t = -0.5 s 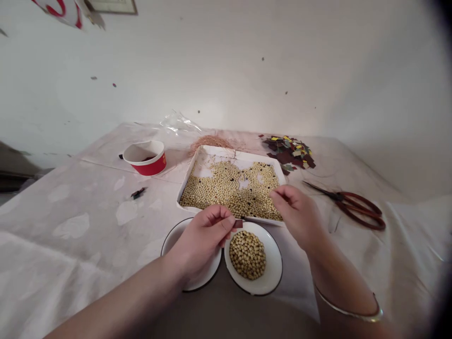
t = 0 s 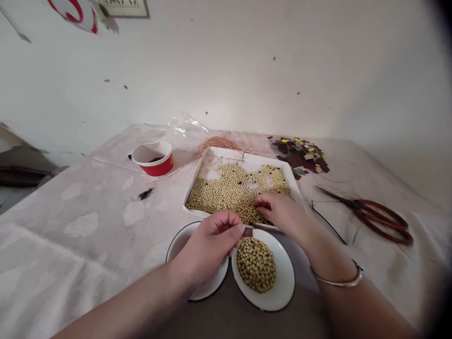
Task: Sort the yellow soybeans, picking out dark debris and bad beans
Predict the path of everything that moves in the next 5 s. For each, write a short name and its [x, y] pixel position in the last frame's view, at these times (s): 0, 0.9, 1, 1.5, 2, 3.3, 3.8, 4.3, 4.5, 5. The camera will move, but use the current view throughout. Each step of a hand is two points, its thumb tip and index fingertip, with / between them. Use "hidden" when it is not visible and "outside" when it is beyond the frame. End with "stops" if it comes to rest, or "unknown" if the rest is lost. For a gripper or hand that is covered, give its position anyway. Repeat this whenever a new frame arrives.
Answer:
right hand: [261, 208]/[256, 209] [249, 226]/[246, 235] [249, 226]/[246, 233] [250, 228]/[253, 239] [248, 227]/[251, 241] [268, 212]/[269, 219] [266, 213]/[265, 219] [265, 214]/[264, 217] [271, 211]/[268, 213] [270, 213]/[271, 218]

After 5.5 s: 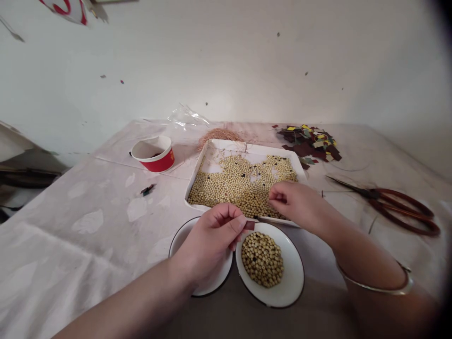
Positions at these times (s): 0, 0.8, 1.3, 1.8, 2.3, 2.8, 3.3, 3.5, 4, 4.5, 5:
right hand: [272, 201]/[274, 206] [251, 223]/[257, 234] [253, 222]/[258, 233] [270, 219]/[270, 226] [281, 207]/[280, 209] [275, 210]/[276, 214] [274, 206]/[273, 209] [273, 208]/[271, 210] [273, 208]/[271, 212] [274, 204]/[274, 210] [254, 223]/[255, 233]

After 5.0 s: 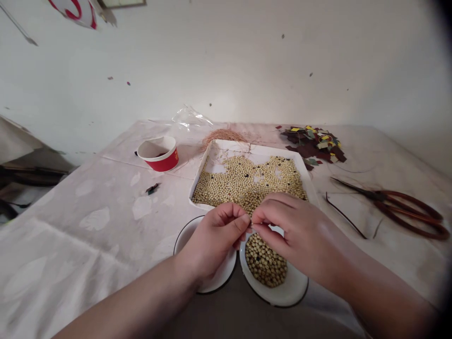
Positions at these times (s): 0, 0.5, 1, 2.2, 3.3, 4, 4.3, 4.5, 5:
right hand: [258, 222]/[260, 231] [258, 220]/[261, 229] [275, 210]/[278, 216] [278, 208]/[277, 211] [255, 223]/[260, 226] [252, 231]/[261, 230] [256, 225]/[255, 230] [261, 217]/[260, 227] [305, 206]/[301, 196]

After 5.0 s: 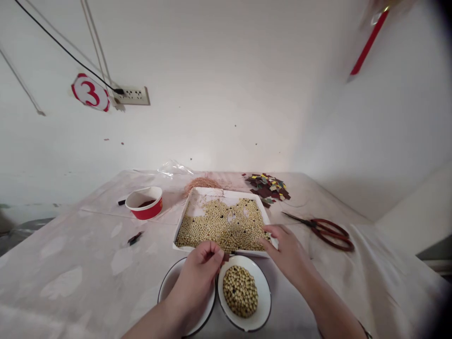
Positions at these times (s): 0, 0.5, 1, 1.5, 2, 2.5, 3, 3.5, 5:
right hand: [263, 238]/[261, 230] [265, 242]/[264, 233] [265, 241]/[265, 232] [267, 239]/[272, 227] [270, 236]/[275, 227] [271, 236]/[275, 227] [256, 228]/[251, 223] [246, 238]/[244, 242] [231, 256]/[233, 263]

